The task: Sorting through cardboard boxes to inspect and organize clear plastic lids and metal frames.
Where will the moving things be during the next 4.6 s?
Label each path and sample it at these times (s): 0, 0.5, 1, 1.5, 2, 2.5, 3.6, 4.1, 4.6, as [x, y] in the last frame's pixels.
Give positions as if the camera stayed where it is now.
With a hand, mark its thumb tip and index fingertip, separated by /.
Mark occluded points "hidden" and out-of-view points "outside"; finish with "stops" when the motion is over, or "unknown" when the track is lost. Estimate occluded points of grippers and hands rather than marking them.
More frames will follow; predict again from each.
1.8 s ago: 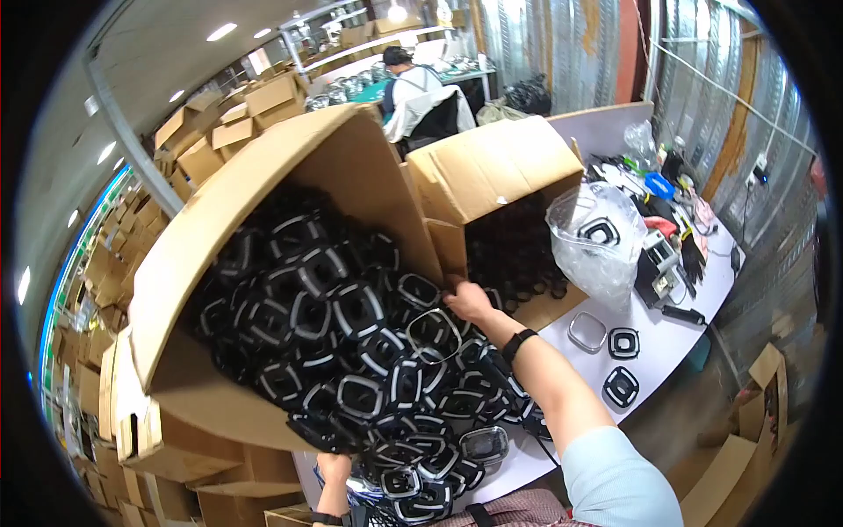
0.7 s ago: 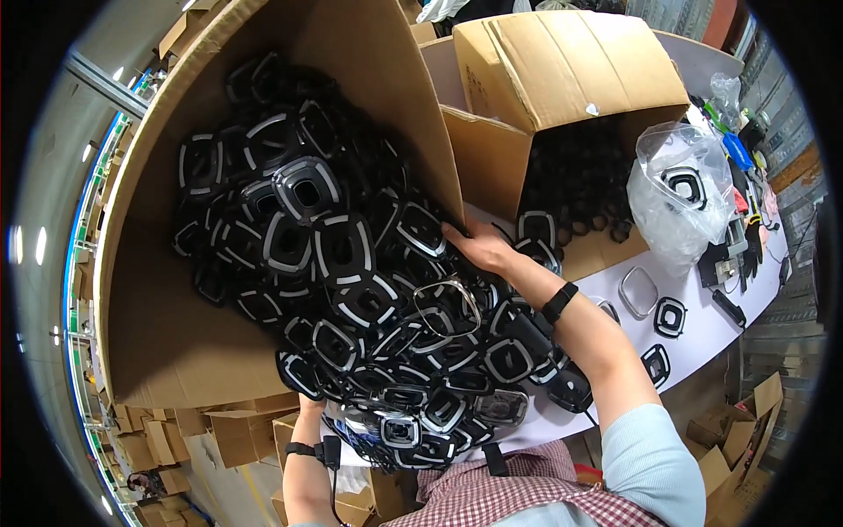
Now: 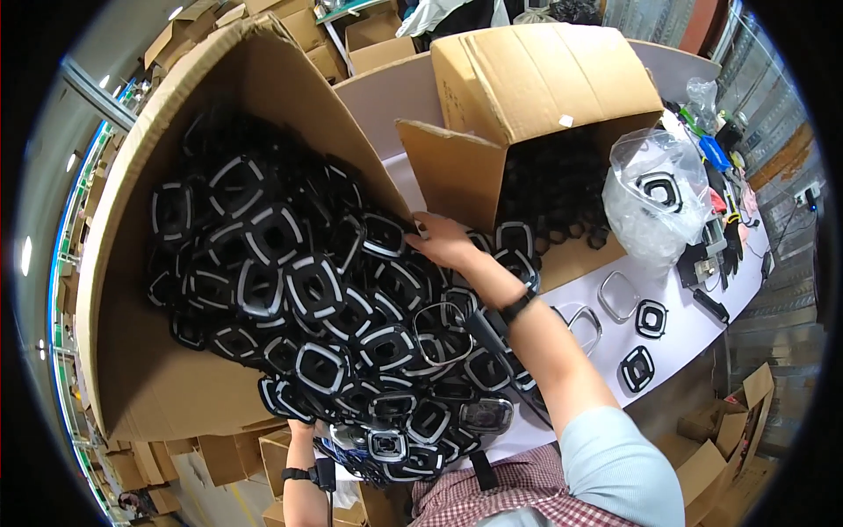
large cardboard box of black frames: [230, 244] [230, 241] [225, 235] [238, 256] [224, 265] stops
cardboard box of black rings: [547, 138] [538, 130] [501, 138] [471, 143] [488, 144] stops
clear plastic bag with parts: [656, 200] [656, 200] [656, 200] [656, 200] [617, 209] [603, 202] [616, 160] stops
left hand: [312, 390]/[302, 376] [313, 391]/[305, 384] [306, 396]/[298, 381] [305, 366]/[297, 347] [315, 458]/[314, 459] [563, 235]/[532, 234] [605, 133]/[603, 149] [546, 418]/[535, 428] [513, 433]/[506, 442]
right hand: [408, 237]/[413, 216] [466, 187]/[472, 162] [425, 211]/[423, 176] [396, 233]/[402, 194] [614, 209]/[633, 162] [592, 205]/[588, 191] [622, 123]/[616, 121] [624, 325]/[618, 320] [571, 385]/[562, 369]

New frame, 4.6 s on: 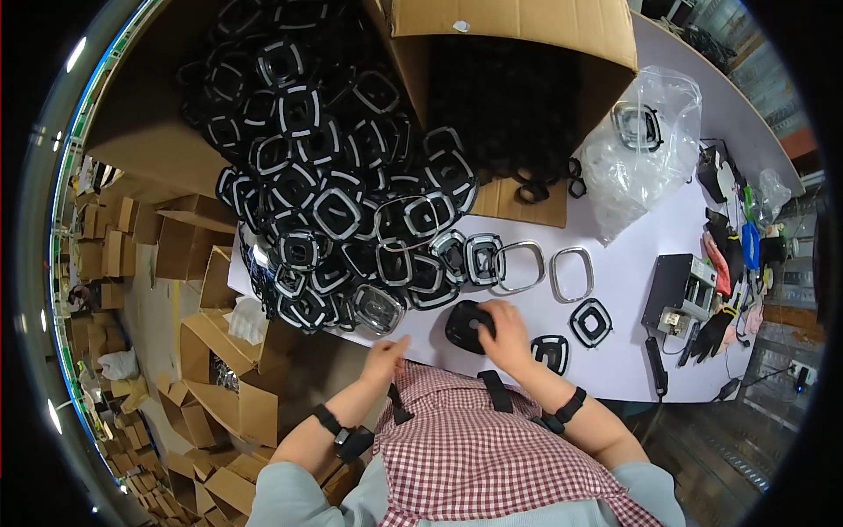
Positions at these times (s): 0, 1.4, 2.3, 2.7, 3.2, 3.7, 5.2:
solid black square cover: [469, 325] [474, 327] [477, 326] [535, 303] stops
clear plastic lid: [377, 308] [686, 196] [663, 202] stops
left hand: [408, 340]/[400, 347] [454, 301]/[451, 281] [463, 330]/[450, 321] [450, 353]/[447, 347] [322, 353]/[324, 351] [297, 387]/[299, 386] [280, 415]/[285, 416]
right hand: [480, 327]/[481, 306] [701, 206]/[687, 205] [560, 344]/[570, 325] [576, 322]/[557, 300] [311, 410]/[309, 405] [99, 422]/[110, 419] [345, 410]/[346, 409]

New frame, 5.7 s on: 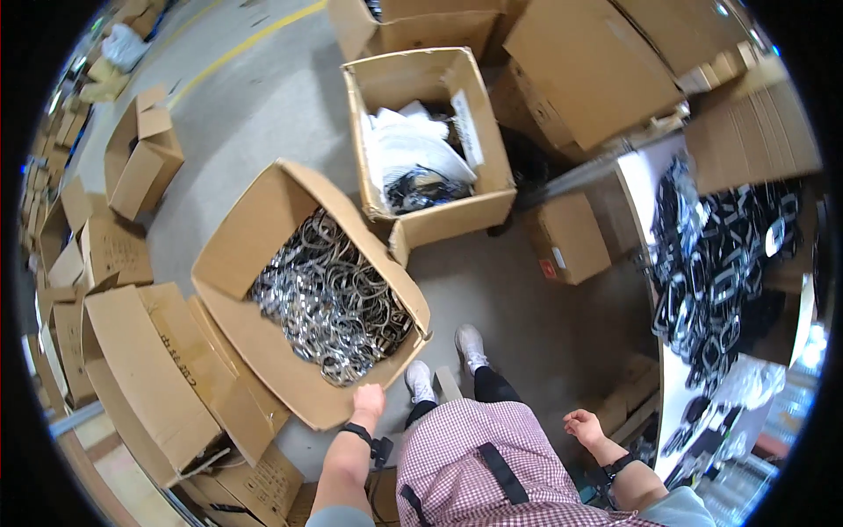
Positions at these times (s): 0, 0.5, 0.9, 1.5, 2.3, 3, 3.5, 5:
black square frame with silver trim: [684, 436] [684, 436] [684, 436] [684, 436] [683, 438] [671, 454] hidden hidden
cardboard box of metal frames: [320, 292] [357, 327] [398, 309] [410, 303] stops
left hand: [382, 392]/[379, 394] [423, 401]/[413, 401] [486, 319]/[474, 317] [420, 423]/[416, 416] [584, 433]/[583, 422] [653, 413]/[650, 404] [555, 435]/[546, 429] [245, 484]/[251, 484]
right hand: [570, 423]/[564, 422] [556, 455]/[553, 453] [565, 456]/[559, 456] [561, 435]/[557, 431] [666, 448]/[677, 445] [676, 445]/[683, 440] [699, 416]/[702, 411] [158, 435]/[169, 399]

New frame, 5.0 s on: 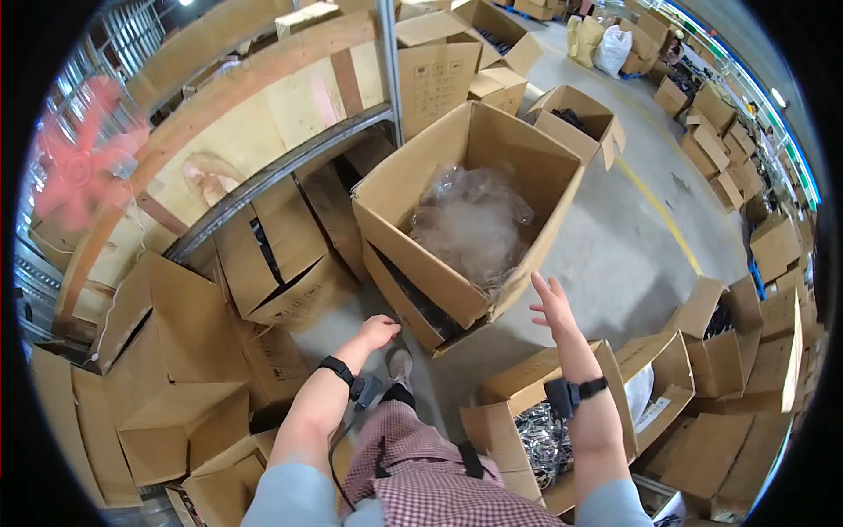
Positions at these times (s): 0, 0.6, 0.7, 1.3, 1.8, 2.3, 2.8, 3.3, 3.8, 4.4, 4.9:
cardboard box with plastic wrap: [468, 217] [502, 231] [508, 254] [593, 260] [354, 194] [302, 207] [300, 200] [296, 204] [296, 204] [336, 198] [528, 183]
left hand: [402, 324]/[398, 329] [392, 265]/[395, 276] [401, 256]/[410, 271] [494, 303]/[476, 303] [284, 317]/[303, 316] [231, 305]/[249, 302] [255, 329]/[268, 331] [387, 339]/[386, 344] [358, 229]/[360, 198] [319, 203]/[297, 194] [528, 226]/[518, 203]
right hand: [535, 276]/[546, 281] [600, 297]/[595, 301] [608, 335]/[602, 335] [646, 392]/[645, 381] [384, 293]/[402, 287] [272, 283]/[302, 275] [316, 291]/[323, 280] [472, 370]/[468, 367] [478, 355]/[476, 353] [363, 272]/[360, 278] [513, 283]/[497, 277]

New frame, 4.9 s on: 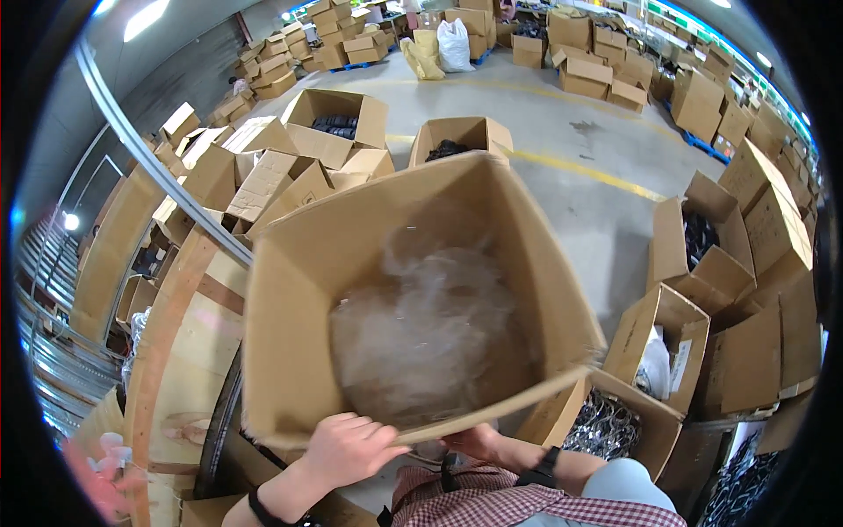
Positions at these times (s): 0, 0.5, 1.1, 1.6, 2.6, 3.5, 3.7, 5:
cardboard box with plastic wrap: [419, 310] [543, 273] [502, 243] [474, 195] [439, 148] [423, 96] [415, 93] [436, 113]
left hand: [407, 452]/[386, 441] [564, 331]/[550, 322] [530, 248]/[511, 250] [475, 186]/[458, 194] [432, 140]/[430, 147] [443, 81]/[438, 87] [442, 73]/[436, 77] [582, 257]/[582, 261]
right hand: [455, 421]/[440, 421] [569, 363]/[553, 368] [551, 310]/[543, 315] [611, 254]/[606, 255] [594, 152]/[595, 156] [456, 100]/[452, 114] [447, 85]/[444, 102] [461, 110]/[451, 105]

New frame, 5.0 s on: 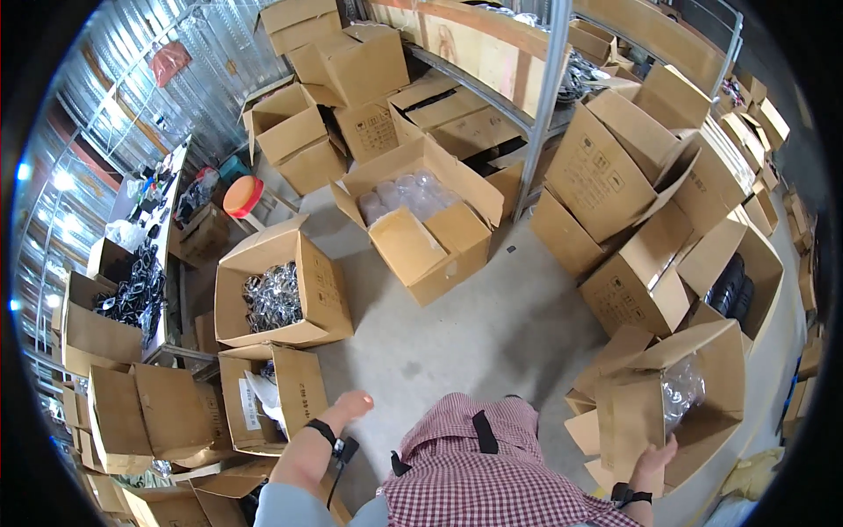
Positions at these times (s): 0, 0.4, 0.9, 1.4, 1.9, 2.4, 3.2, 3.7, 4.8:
cardboard box with plastic wrap: [672, 402] [668, 315] hidden hidden hidden hidden hidden hidden hidden
cardboard box of clear plastic lids: [419, 217] [419, 217] [415, 212] [398, 194] [403, 213] [403, 210] [403, 210] [428, 223] [437, 218]
left hand: [371, 404]/[371, 404] [361, 283]/[363, 285] [432, 249]/[433, 251] [417, 241]/[412, 236] [376, 296]/[369, 298] [383, 297]/[383, 305] [322, 323]/[325, 327] [317, 375]/[320, 379] [309, 254]/[311, 259]
right hand: [654, 444]/[670, 433] [557, 332]/[551, 334] [429, 262]/[438, 257] [406, 275]/[407, 270] [386, 258]/[386, 259] [361, 102]/[361, 113] [271, 147]/[271, 151] [385, 300]/[392, 293] [408, 251]/[409, 249]

